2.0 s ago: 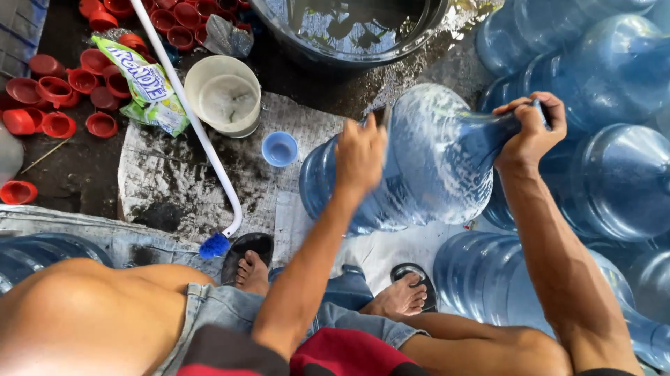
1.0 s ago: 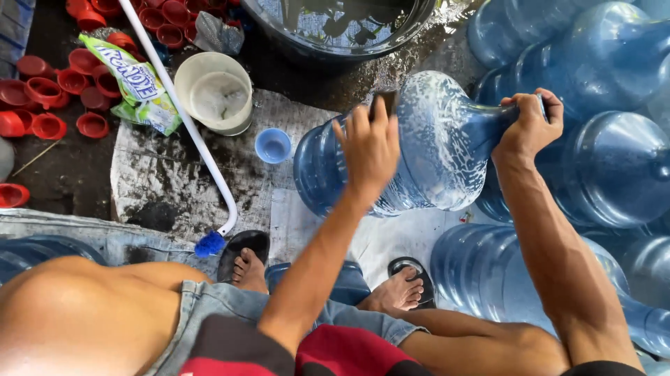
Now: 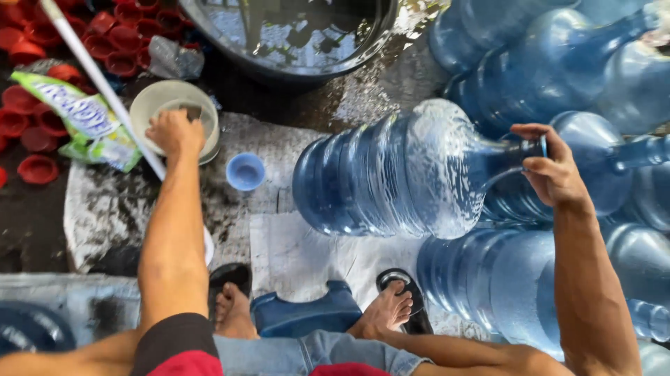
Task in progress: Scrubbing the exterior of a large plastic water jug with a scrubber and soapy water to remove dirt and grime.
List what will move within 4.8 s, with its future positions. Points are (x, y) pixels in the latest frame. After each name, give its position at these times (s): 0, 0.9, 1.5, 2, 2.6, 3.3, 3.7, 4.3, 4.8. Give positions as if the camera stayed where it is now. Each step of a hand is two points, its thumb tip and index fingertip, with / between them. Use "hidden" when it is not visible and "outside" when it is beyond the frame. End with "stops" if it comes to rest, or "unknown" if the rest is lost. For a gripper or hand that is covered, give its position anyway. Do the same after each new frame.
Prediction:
large blue plastic water jug: (406, 174) (411, 172) (410, 176) (408, 177) (402, 182) (405, 185) (390, 170) (395, 172) (389, 177)
small black scrub brush: (189, 113) (370, 180) (371, 150) (390, 162) (381, 114) (376, 133) (331, 187) (361, 141) (356, 184)
left hand: (195, 121)/(188, 120) (379, 186)/(365, 167) (375, 161)/(369, 141) (384, 171)/(387, 149) (385, 118)/(377, 108) (381, 145)/(371, 132) (335, 195)/(317, 171) (372, 149)/(363, 128) (363, 214)/(354, 180)
right hand: (523, 160)/(524, 133) (526, 135)/(526, 132) (518, 131)/(518, 127) (520, 132)/(521, 128) (505, 135)/(512, 131) (503, 132)/(506, 124) (488, 136)/(490, 119) (505, 141)/(510, 136) (487, 133)/(485, 123)

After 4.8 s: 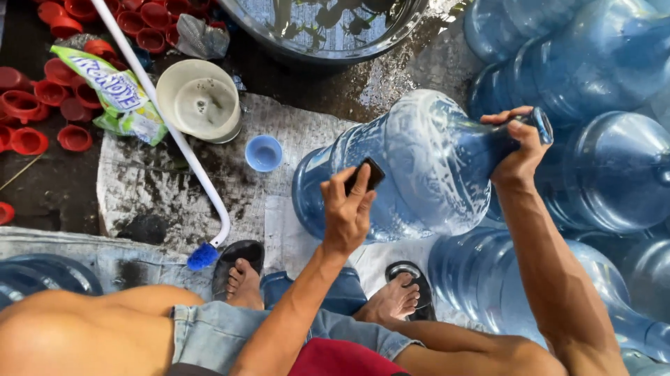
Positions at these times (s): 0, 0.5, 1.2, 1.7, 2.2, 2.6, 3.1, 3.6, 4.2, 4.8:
large blue plastic water jug: (403, 170) (399, 163) (398, 160) (397, 160) (400, 150) (403, 160) (410, 164) (405, 166) (405, 167) (383, 170)
small black scrub brush: (366, 175) (375, 159) (374, 156) (359, 183) (371, 206) (354, 118) (356, 105) (362, 105) (349, 118) (326, 118)
left hand: (371, 206)/(364, 171) (386, 173)/(375, 148) (382, 160)/(371, 130) (376, 190)/(351, 161) (392, 216)/(356, 184) (351, 127)/(349, 104) (357, 121)/(354, 94) (362, 120)/(360, 92) (352, 132)/(345, 106) (338, 131)/(328, 98)
right hand: (512, 131)/(512, 120) (516, 119)/(516, 114) (512, 113)/(507, 118) (520, 119)/(517, 119) (518, 106)/(532, 110) (512, 111)/(518, 114) (529, 133)/(532, 130) (526, 132)/(528, 129) (532, 129)/(532, 129) (507, 148)/(505, 133)

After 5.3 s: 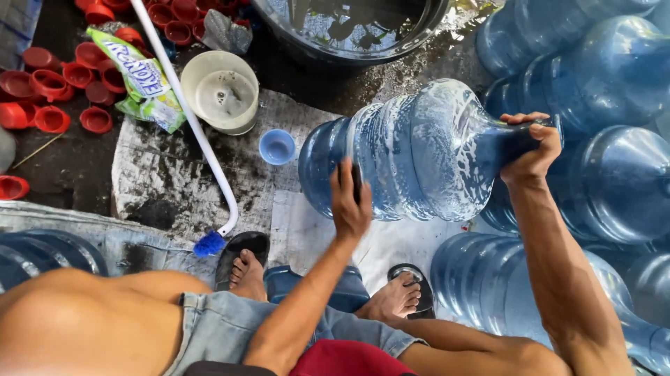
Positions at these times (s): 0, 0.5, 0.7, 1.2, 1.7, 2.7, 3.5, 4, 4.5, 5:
large blue plastic water jug: (408, 156) (418, 150) (416, 153) (424, 135) (424, 148) (420, 143) (421, 137) (418, 146) (418, 165) (418, 157)
small black scrub brush: (355, 181) (378, 178) (378, 99) (371, 128) (372, 180) (355, 110) (373, 95) (370, 99) (357, 132) (386, 201)
left hand: (365, 174)/(347, 150) (385, 178)/(370, 152) (385, 108)/(376, 83) (382, 138)/(369, 109) (386, 184)/(372, 161) (363, 115)/(354, 94) (368, 101)/(365, 83) (371, 92)/(366, 82) (368, 139)/(355, 114) (399, 199)/(385, 173)
right hand: (536, 128)/(531, 120) (553, 138)/(544, 132) (554, 134)/(545, 131) (552, 122)/(547, 124) (553, 128)/(548, 130) (534, 116)/(536, 108) (538, 107)/(536, 103) (528, 110)/(528, 97) (534, 112)/(531, 116) (545, 107)/(543, 114)

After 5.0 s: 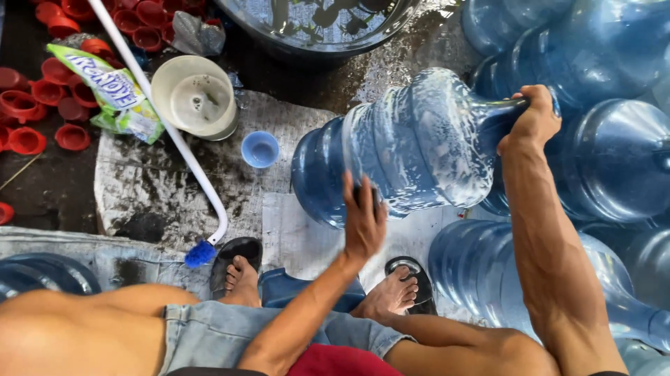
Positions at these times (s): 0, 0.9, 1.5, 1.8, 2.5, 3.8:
large blue plastic water jug: (402, 149) (400, 146) (402, 149) (400, 141) (403, 131) (390, 130)
small black scrub brush: (370, 200) (359, 119) (353, 97) (366, 190) (363, 196) (331, 158)
left hand: (383, 197)/(365, 172) (364, 128)/(355, 104) (358, 106)/(351, 90) (375, 201)/(355, 171) (369, 196)/(351, 176) (343, 163)/(323, 142)
right hand: (530, 88)/(529, 95) (531, 84)/(535, 92) (527, 89)/(525, 98) (524, 83)/(518, 91) (540, 106)/(537, 110) (539, 90)/(535, 106)

